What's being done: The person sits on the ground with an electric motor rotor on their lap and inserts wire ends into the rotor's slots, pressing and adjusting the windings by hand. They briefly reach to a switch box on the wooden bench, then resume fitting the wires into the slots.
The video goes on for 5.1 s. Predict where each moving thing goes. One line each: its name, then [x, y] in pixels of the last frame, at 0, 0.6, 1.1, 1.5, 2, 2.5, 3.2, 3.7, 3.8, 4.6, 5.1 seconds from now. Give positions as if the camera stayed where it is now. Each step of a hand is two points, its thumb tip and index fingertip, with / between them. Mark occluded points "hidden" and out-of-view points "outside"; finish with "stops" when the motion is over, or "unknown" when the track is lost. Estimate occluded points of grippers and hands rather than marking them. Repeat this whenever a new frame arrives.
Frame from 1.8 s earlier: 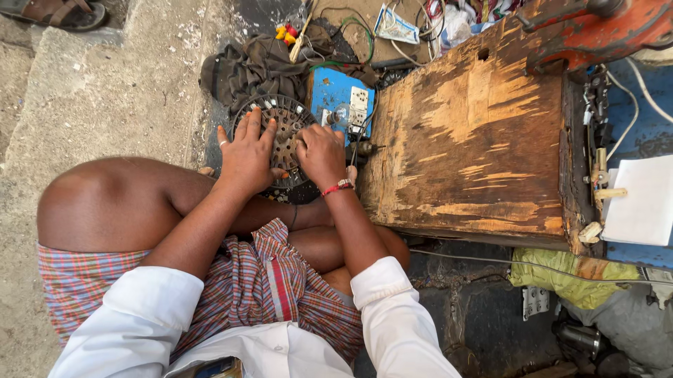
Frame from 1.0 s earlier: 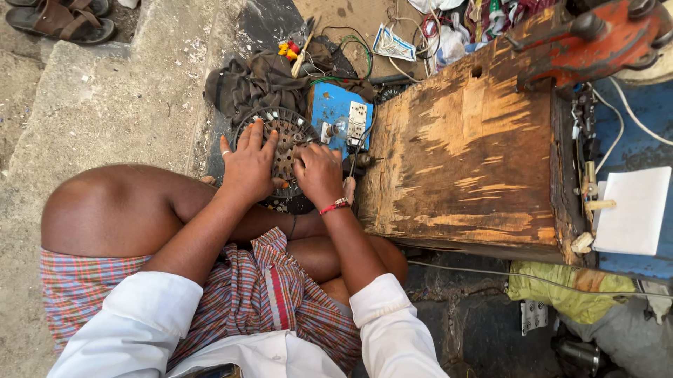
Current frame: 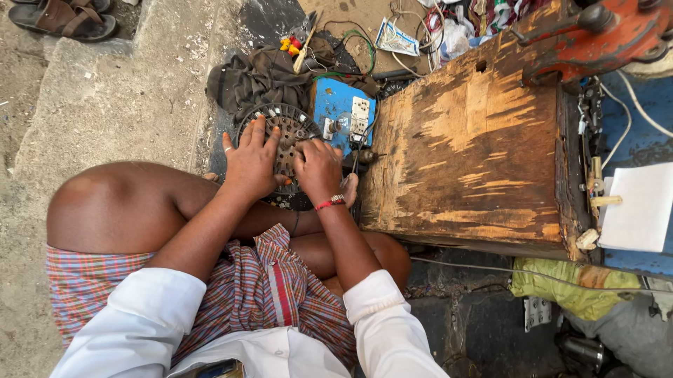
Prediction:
right hand: [297, 155]/[299, 151] [304, 161]/[305, 156] [300, 154]/[301, 151] [299, 151]/[303, 148] [300, 149]/[304, 148] [297, 149]/[302, 149] [300, 148]/[306, 149] [301, 142]/[303, 140] [300, 147]/[301, 145] [301, 149]/[298, 144] [299, 153]/[299, 149]

